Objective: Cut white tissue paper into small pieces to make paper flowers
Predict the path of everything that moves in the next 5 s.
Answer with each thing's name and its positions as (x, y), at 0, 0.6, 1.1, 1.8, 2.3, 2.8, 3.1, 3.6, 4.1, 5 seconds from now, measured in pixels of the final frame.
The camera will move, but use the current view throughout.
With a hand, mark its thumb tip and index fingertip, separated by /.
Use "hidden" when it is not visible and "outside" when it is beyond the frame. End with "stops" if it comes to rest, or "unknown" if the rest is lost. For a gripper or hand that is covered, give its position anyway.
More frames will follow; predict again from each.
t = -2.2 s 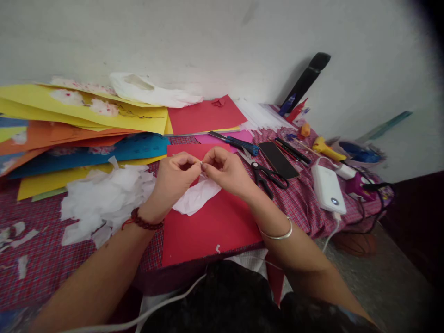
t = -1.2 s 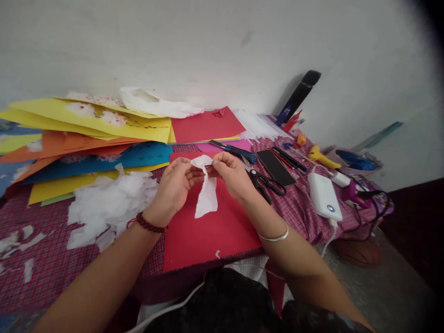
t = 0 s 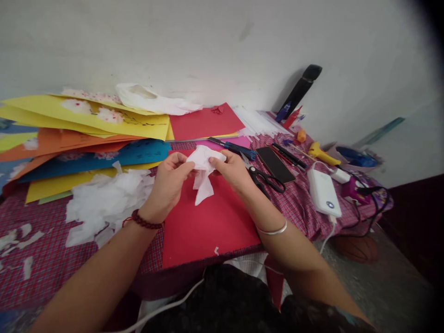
white tissue sheet: (204, 168) (196, 176) (199, 170) (196, 173) (201, 172) (194, 176) (198, 176) (199, 170) (199, 173) (196, 182)
left hand: (197, 164)/(187, 166) (194, 161)/(190, 164) (196, 166)/(193, 172) (190, 162)/(187, 175) (196, 162)/(193, 159) (184, 163)/(179, 175) (197, 168)/(192, 179) (192, 158)/(185, 173) (194, 160)/(194, 151) (194, 161)/(189, 169)
right hand: (207, 158)/(214, 162) (197, 173)/(207, 172) (202, 162)/(212, 167) (200, 174)/(204, 170) (206, 159)/(214, 164) (205, 167)/(209, 171) (203, 168)/(203, 164) (209, 152)/(216, 166) (209, 158)/(208, 163) (204, 169)/(210, 171)

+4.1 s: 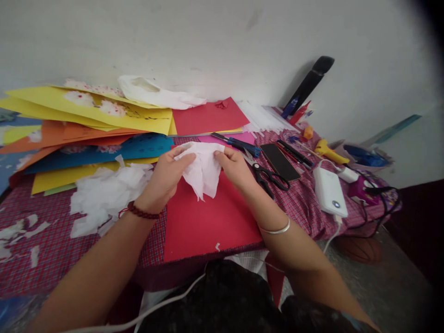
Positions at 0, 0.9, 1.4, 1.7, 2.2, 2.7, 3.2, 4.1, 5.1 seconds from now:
white tissue sheet: (202, 168) (199, 178) (201, 178) (200, 180) (206, 179) (203, 186) (207, 188) (205, 191) (201, 190)
left hand: (198, 155)/(197, 146) (197, 156)/(191, 164) (201, 158)/(193, 164) (204, 161)/(197, 166) (200, 168)/(198, 174) (198, 170)/(195, 165) (200, 172)/(196, 172) (203, 174)/(199, 176) (198, 163)/(189, 173)
right hand: (212, 153)/(211, 158) (207, 164)/(213, 167) (208, 158)/(215, 165) (203, 164)/(212, 170) (206, 162)/(212, 163) (209, 158)/(220, 167) (208, 167)/(211, 166) (212, 164)/(213, 168) (207, 159)/(214, 168)

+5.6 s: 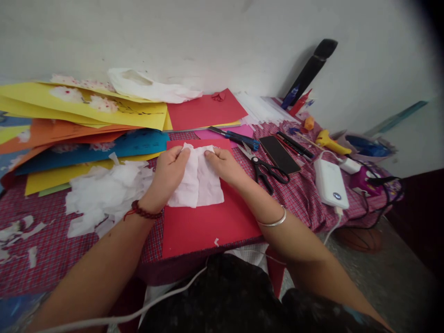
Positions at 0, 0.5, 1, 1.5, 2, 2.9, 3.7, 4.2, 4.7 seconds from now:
white tissue sheet: (197, 179) (199, 167) (203, 176) (203, 184) (202, 184) (204, 184) (200, 159) (197, 168) (194, 157)
left hand: (190, 151)/(185, 163) (191, 149)/(187, 157) (183, 154)/(198, 142) (194, 159)/(197, 159) (189, 158)/(192, 160) (199, 160)/(198, 149) (175, 144)/(170, 134) (195, 155)/(191, 159) (193, 162)/(188, 169)
right hand: (203, 153)/(210, 162) (201, 150)/(203, 152) (204, 156)/(204, 155) (201, 159)/(203, 162) (204, 160)/(207, 163) (201, 150)/(211, 164) (216, 136)/(217, 147) (203, 148)/(206, 159) (195, 158)/(200, 161)

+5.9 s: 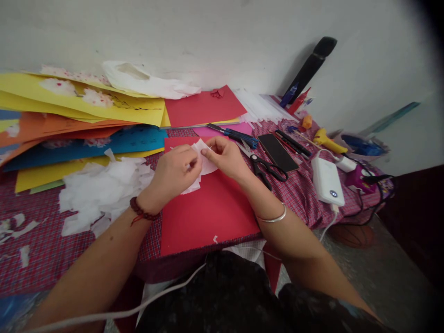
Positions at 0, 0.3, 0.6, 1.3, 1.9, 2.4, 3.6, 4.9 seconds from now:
white tissue sheet: (201, 163) (195, 150) (196, 155) (141, 136) (167, 137) (192, 156) (192, 162) (196, 155)
white tissue sheet: hidden hidden hidden (231, 142) (216, 181) stops
left hand: (198, 160)/(191, 170) (170, 138)/(160, 148) (176, 134)/(178, 142) (149, 129)/(140, 123) (149, 137)/(161, 129) (175, 143)/(168, 131) (199, 147)/(193, 156) (194, 151)/(186, 142)
right hand: (199, 151)/(204, 152) (219, 135)/(223, 139) (217, 133)/(221, 139) (239, 119)/(239, 128) (208, 141)/(203, 148) (204, 149)/(202, 143) (194, 157)/(196, 155) (208, 143)/(213, 151)

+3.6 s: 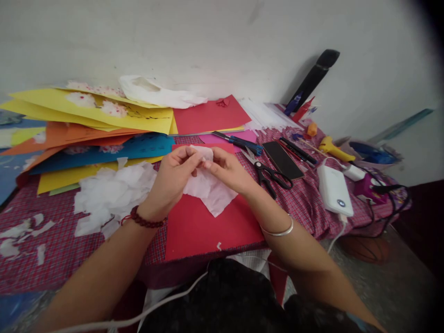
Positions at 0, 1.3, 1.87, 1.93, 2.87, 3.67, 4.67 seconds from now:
white tissue sheet: (198, 168) (202, 161) (210, 138) (210, 133) (219, 160) (214, 185) (196, 163)
white tissue sheet: hidden hidden (172, 133) (166, 128) hidden (162, 133) (153, 132)
left hand: (205, 155)/(199, 163) (200, 158)/(192, 149) (169, 141)/(162, 134) (166, 139)/(158, 134) unknown
right hand: (201, 164)/(202, 162) (214, 151)/(218, 159) (231, 135)/(236, 143) (232, 135)/(237, 143) (234, 133)/(235, 140) (209, 172)/(207, 169) (216, 151)/(224, 153)

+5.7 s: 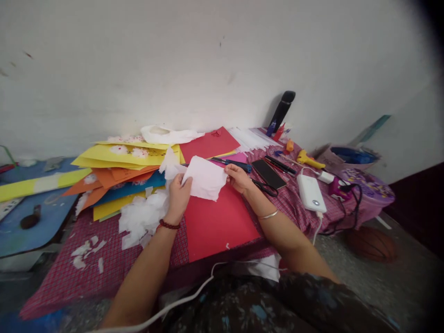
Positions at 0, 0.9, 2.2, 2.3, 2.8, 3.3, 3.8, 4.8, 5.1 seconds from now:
white tissue sheet: (205, 179) (201, 177) (212, 195) (213, 196) stops
left hand: (192, 179)/(190, 179) (179, 174)/(185, 171) (205, 187)/(201, 187) (204, 187)/(200, 188) (204, 191)/(202, 191) (202, 190)/(201, 189) (204, 191)/(201, 191) (203, 186)/(198, 188) (203, 187)/(200, 190)
right hand: (222, 169)/(226, 170) (223, 172)/(219, 172) (204, 188)/(208, 192) (204, 189)/(207, 192) (206, 185)/(210, 190) (206, 185)/(210, 190) (206, 186)/(210, 190) (205, 186)/(205, 187) (204, 187)/(203, 189)

